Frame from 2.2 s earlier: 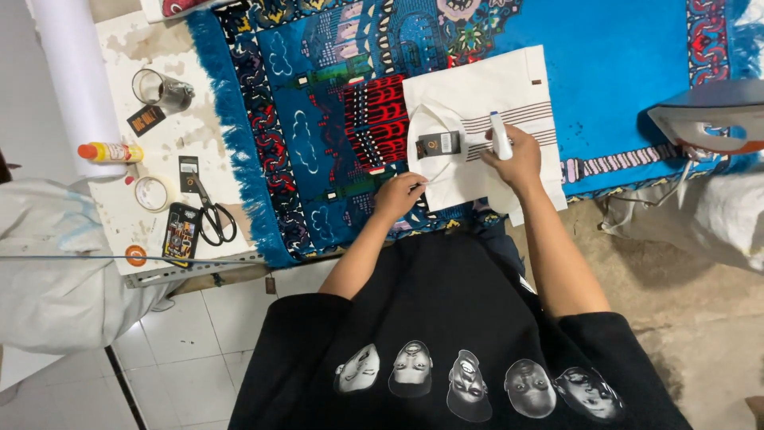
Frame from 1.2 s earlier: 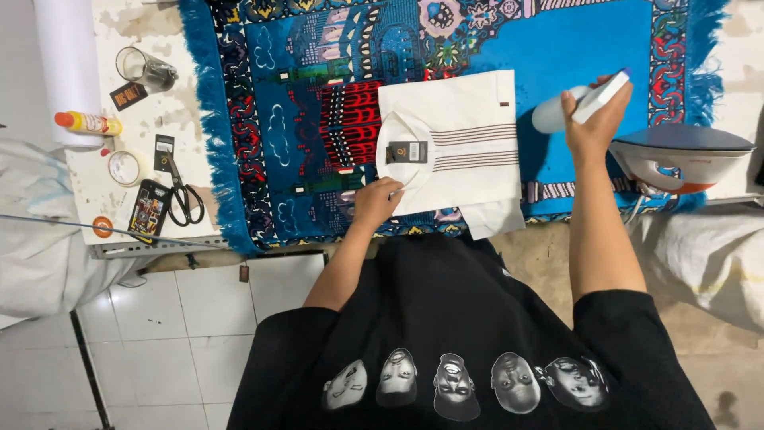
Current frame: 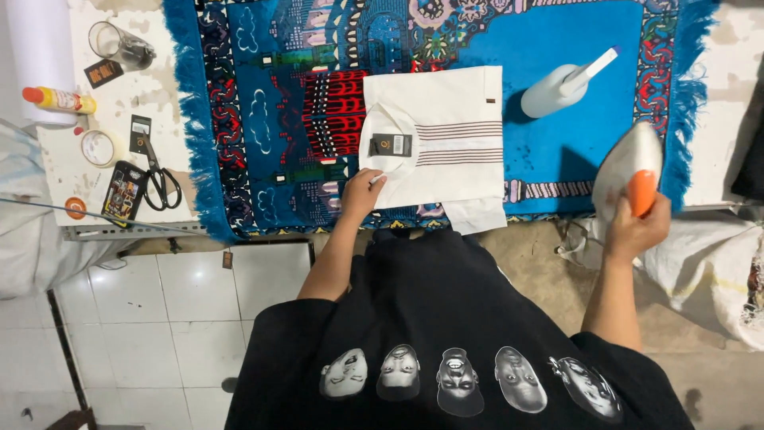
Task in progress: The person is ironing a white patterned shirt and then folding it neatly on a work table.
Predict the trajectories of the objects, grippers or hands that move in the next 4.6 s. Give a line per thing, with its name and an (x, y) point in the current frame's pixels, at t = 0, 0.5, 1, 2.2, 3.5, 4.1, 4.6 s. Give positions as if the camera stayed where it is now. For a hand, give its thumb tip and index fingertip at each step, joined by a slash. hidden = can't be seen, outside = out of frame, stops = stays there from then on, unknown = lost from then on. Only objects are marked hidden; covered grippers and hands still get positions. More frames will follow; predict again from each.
white and orange iron: (630, 185) (472, 172) (483, 171) (437, 191) (421, 194) (437, 194) (496, 181)
right hand: (626, 194)/(639, 200) (470, 176)/(471, 174) (487, 170)/(486, 170) (434, 193)/(424, 190) (415, 197)/(405, 193) (434, 200)/(426, 194) (497, 176)/(492, 174)

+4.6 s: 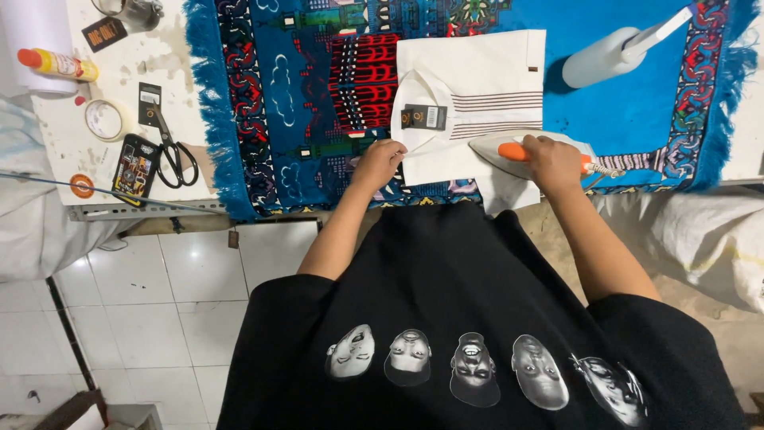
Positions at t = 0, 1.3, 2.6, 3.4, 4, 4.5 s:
white and orange iron: (531, 155) (491, 160) (449, 172) (468, 160) (544, 156) (650, 147)
left hand: (401, 156)/(406, 152) (403, 155)/(407, 150) (402, 155)/(406, 150) (400, 154)/(405, 149) (399, 151)/(405, 148) (418, 182)/(417, 182)
right hand: (534, 150)/(528, 147) (488, 162)/(484, 156) (441, 178)/(433, 170) (463, 160)/(453, 158) (551, 149)/(550, 147) (656, 138)/(681, 143)

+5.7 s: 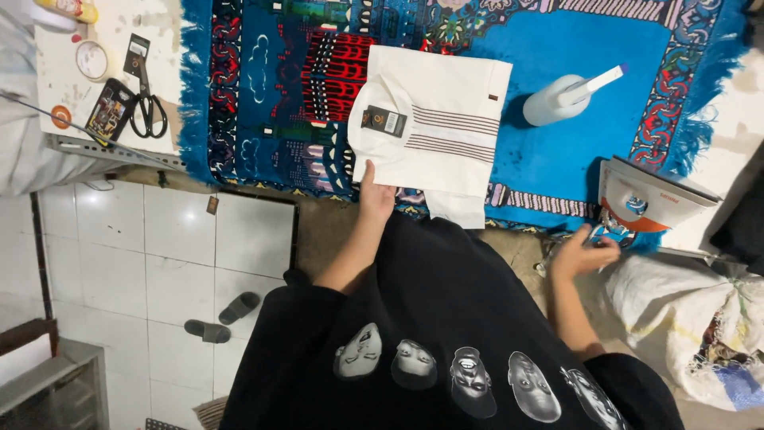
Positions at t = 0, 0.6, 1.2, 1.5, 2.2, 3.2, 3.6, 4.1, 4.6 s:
folded white striped shirt: (431, 124) (426, 124) (400, 135) (404, 139) (395, 135) (403, 133) stops
left hand: (368, 154)/(380, 151) (363, 142)/(360, 142) (352, 158)/(319, 153) (388, 237)/(373, 217) (352, 218)/(341, 218) (395, 219)/(379, 207) (383, 194)/(366, 186) (377, 193)/(375, 191) (376, 179)/(376, 181)
right hand: (586, 225)/(602, 238) (460, 177)/(467, 183) (463, 186)/(468, 189) (481, 210)/(486, 212) (391, 255)/(392, 245) (401, 215)/(407, 221) (391, 197)/(396, 194) (398, 201)/(403, 189) (399, 205)/(405, 197)

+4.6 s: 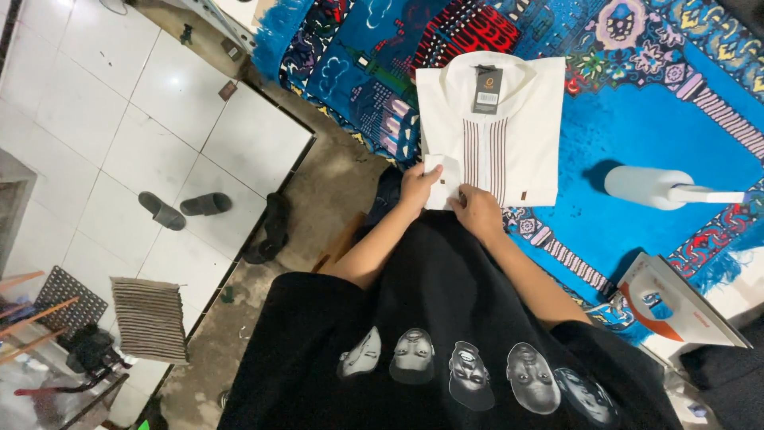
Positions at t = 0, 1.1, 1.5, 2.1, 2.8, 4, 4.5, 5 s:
white and orange iron: (666, 306) (666, 306) (666, 306) (673, 309) (525, 183) (575, 74) (591, 86) (549, 152)
left hand: (443, 164)/(437, 165) (443, 180)/(443, 150) (459, 192)/(460, 156) (425, 145)/(409, 115) (533, 103)/(520, 84) (519, 93)/(515, 95) stops
right hand: (454, 201)/(461, 196) (455, 197)/(458, 190) (505, 236)/(509, 236) (644, 306)/(669, 325) (520, 190)/(534, 193) (581, 82)/(591, 82) (589, 94)/(596, 90) (532, 176)/(552, 170)

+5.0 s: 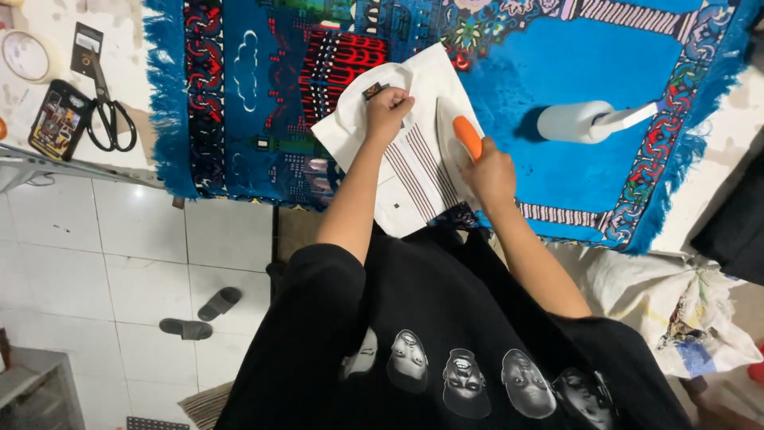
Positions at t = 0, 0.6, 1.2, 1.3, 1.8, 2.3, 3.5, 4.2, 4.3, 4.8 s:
white and orange iron: (461, 152) (472, 110) (469, 85) (482, 104) (485, 152) (438, 174) (509, 135) (503, 187) (505, 182) (545, 219)
left hand: (413, 98)/(410, 96) (416, 94)/(412, 92) (415, 94)/(412, 92) (415, 95)/(412, 93) (414, 97)/(411, 94) (406, 108)/(408, 102) (403, 114)/(404, 108) (443, 182)/(438, 152) (446, 193)/(442, 160) (356, 206)/(341, 197)
right hand: (463, 169)/(479, 153) (479, 120)/(490, 109) (477, 90)/(492, 75) (488, 123)/(504, 109) (497, 158)/(509, 151) (445, 190)/(466, 167) (518, 156)/(533, 148) (502, 197)/(520, 182) (507, 185)/(523, 173) (550, 223)/(562, 219)

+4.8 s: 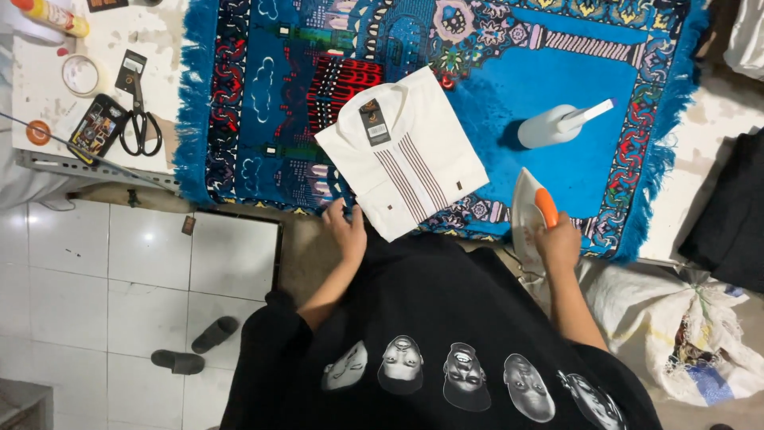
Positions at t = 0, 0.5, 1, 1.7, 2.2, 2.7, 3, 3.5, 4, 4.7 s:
white and orange iron: (534, 219) (629, 198) (595, 221) (495, 98) (489, 96) stops
folded white striped shirt: (401, 154) (400, 153) (402, 153) (404, 155) (404, 153) (402, 151) (405, 147) (394, 187) (468, 184) (635, 215)
left hand: (356, 206)/(343, 199) (374, 210)/(373, 208) (380, 191)/(374, 187) (378, 189)/(378, 185) (386, 184)/(387, 180) (372, 169)/(386, 171) (340, 177)/(374, 173) (350, 150)/(386, 151) (384, 129)/(420, 138) (597, 106)/(608, 122)
right hand: (540, 226)/(552, 223) (614, 202)/(638, 204) (576, 235)/(583, 239) (496, 119)/(508, 115) (445, 194)/(450, 211) (403, 193)/(424, 196) (402, 185)/(419, 182) (404, 230)/(421, 213) (451, 277)/(493, 249) (597, 266)/(629, 267)

